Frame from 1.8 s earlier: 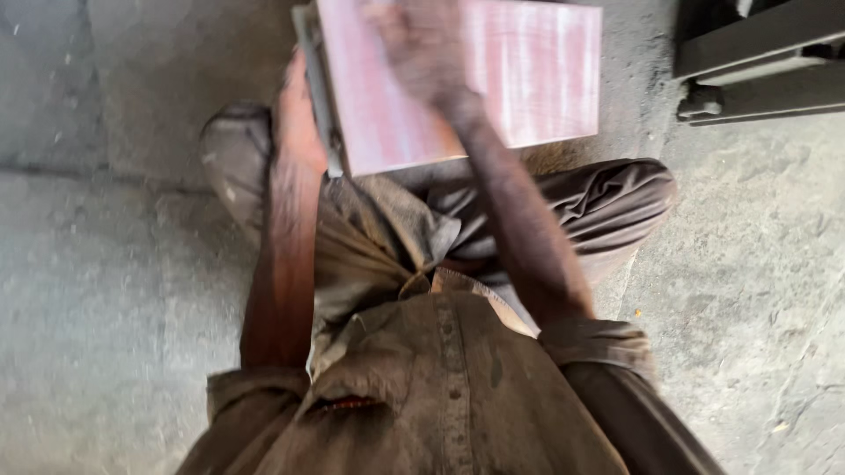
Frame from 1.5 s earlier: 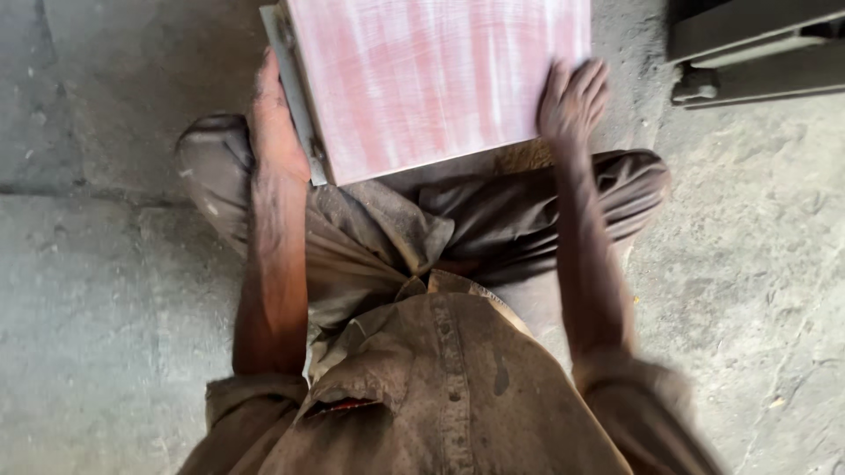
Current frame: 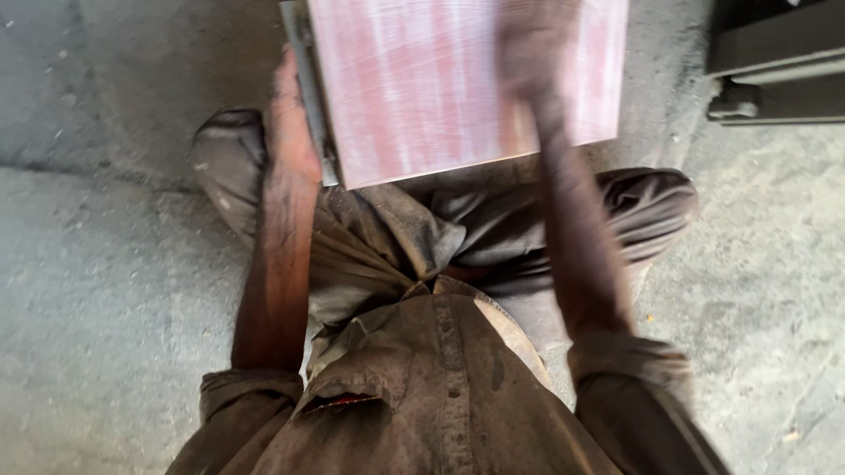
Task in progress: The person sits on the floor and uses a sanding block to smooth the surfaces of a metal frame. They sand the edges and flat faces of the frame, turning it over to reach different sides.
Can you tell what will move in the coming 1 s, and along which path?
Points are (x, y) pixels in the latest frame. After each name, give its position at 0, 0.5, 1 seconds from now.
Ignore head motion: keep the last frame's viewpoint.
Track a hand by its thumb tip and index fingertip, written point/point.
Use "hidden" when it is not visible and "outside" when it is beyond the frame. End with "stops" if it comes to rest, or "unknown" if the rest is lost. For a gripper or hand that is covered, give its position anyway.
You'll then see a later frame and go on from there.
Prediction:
pale pink sanded metal panel: (459, 73) (476, 78) (477, 64)
small piece of sandpaper: (518, 125) (526, 115) (639, 95)
left hand: (285, 53)/(332, 42) (300, 49)/(331, 35) (322, 32)/(317, 4)
right hand: (493, 15)/outside (505, 42)/(566, 0) (662, 87)/(654, 73)

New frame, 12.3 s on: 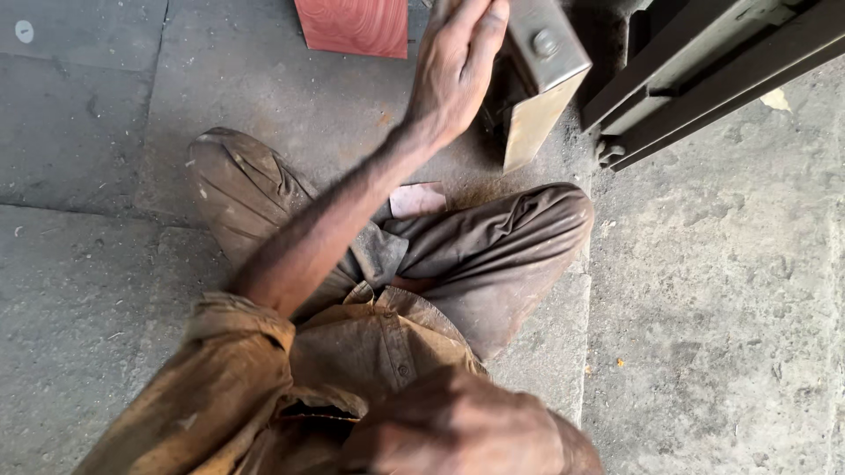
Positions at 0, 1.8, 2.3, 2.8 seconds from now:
pale pink sanded metal panel: (535, 73) hidden outside hidden
right hand: (392, 449)/(371, 443) (520, 225)/(514, 223) (520, 226)/(515, 223) (455, 214)/(463, 198)

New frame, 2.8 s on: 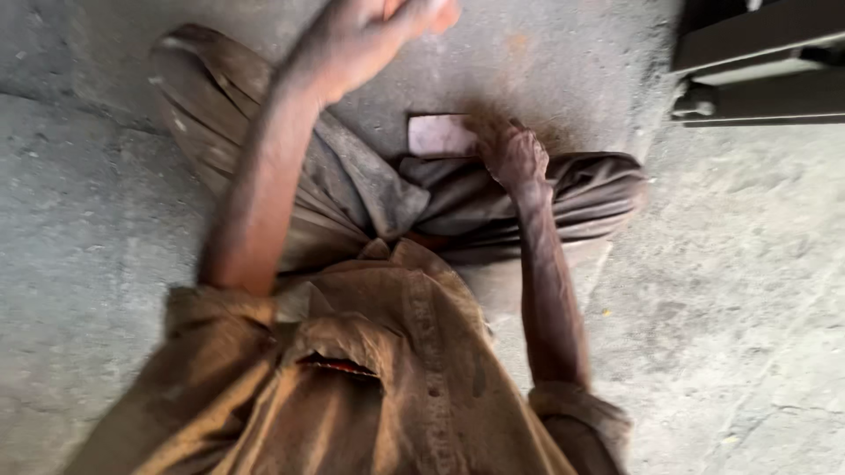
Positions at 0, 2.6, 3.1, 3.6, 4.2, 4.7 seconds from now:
red metal panel with cutout: hidden hidden outside outside (694, 23) (684, 13)
small piece of sandpaper: (444, 135) (527, 119) outside outside (535, 134) hidden
right hand: (479, 142)/(491, 121) (555, 100)/(574, 82) outside outside (589, 134)/(609, 71) (810, 74)/outside

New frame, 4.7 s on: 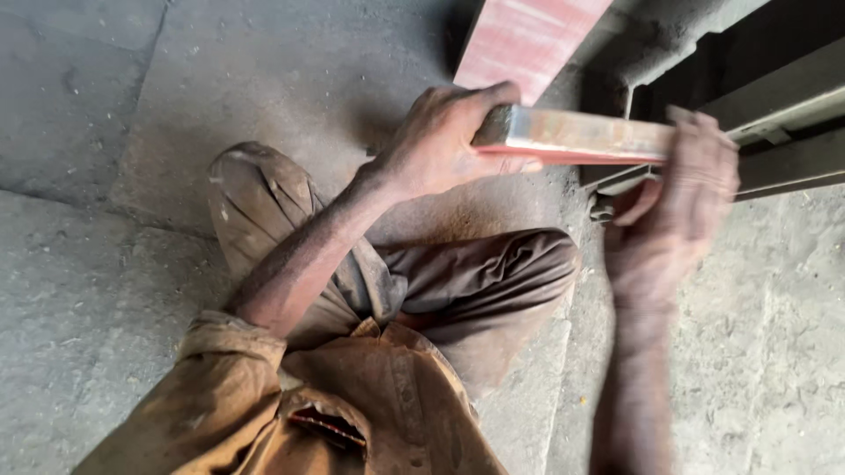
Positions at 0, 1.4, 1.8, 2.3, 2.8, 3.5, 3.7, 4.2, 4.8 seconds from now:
red metal panel with cutout: (574, 145) (585, 111) (579, 126) (624, 133) (576, 130) (587, 139) (574, 134) (580, 147) (573, 147)
small piece of sandpaper: (673, 142) (672, 148) (663, 166) (544, 175) (660, 155) (638, 163) (634, 168) (625, 179) (653, 178)
left hand: (535, 168)/(518, 129) (553, 126)/(542, 78) (544, 146)/(533, 96) (537, 148)/(537, 99) (547, 145)/(537, 103) (532, 151)/(523, 114) (529, 149)/(538, 104) (521, 160)/(514, 122) (530, 166)/(522, 122)
right hand: (630, 151)/(653, 91) (608, 149)/(674, 99) (635, 139)/(682, 81) (536, 195)/(580, 143) (645, 138)/(669, 91) (618, 149)/(644, 99) (571, 162)/(603, 116) (602, 173)/(632, 147) (619, 160)/(658, 112)

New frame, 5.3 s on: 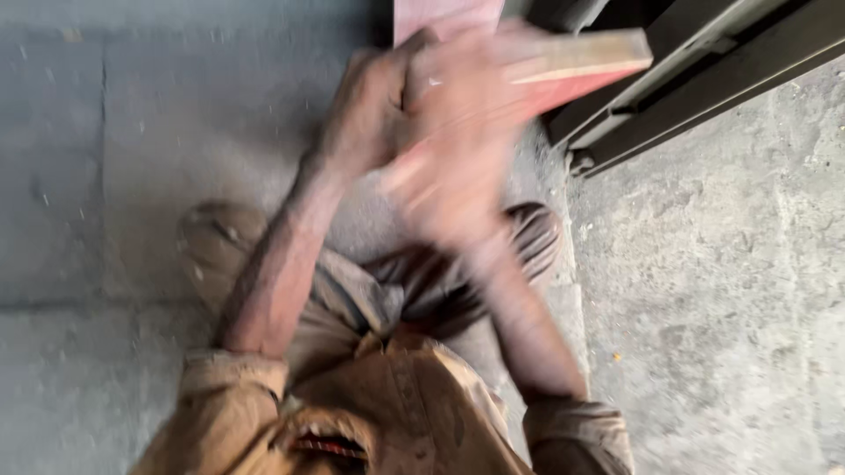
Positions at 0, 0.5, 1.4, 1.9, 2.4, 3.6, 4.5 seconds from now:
red metal panel with cutout: (528, 87) (515, 93) (381, 108) (391, 106) (398, 105) hidden (325, 139)
small piece of sandpaper: hidden hidden (492, 87) (572, 131) (555, 176) hidden hidden
left hand: (450, 126)/(439, 81) (456, 125)/(438, 92) (339, 104)/(301, 48) unknown
right hand: (433, 136)/(470, 62) (453, 158)/(484, 73) (507, 100)/(524, 41) (587, 164)/(591, 127) (561, 192)/(574, 155) (384, 141)/(356, 107) (265, 144)/(216, 126)

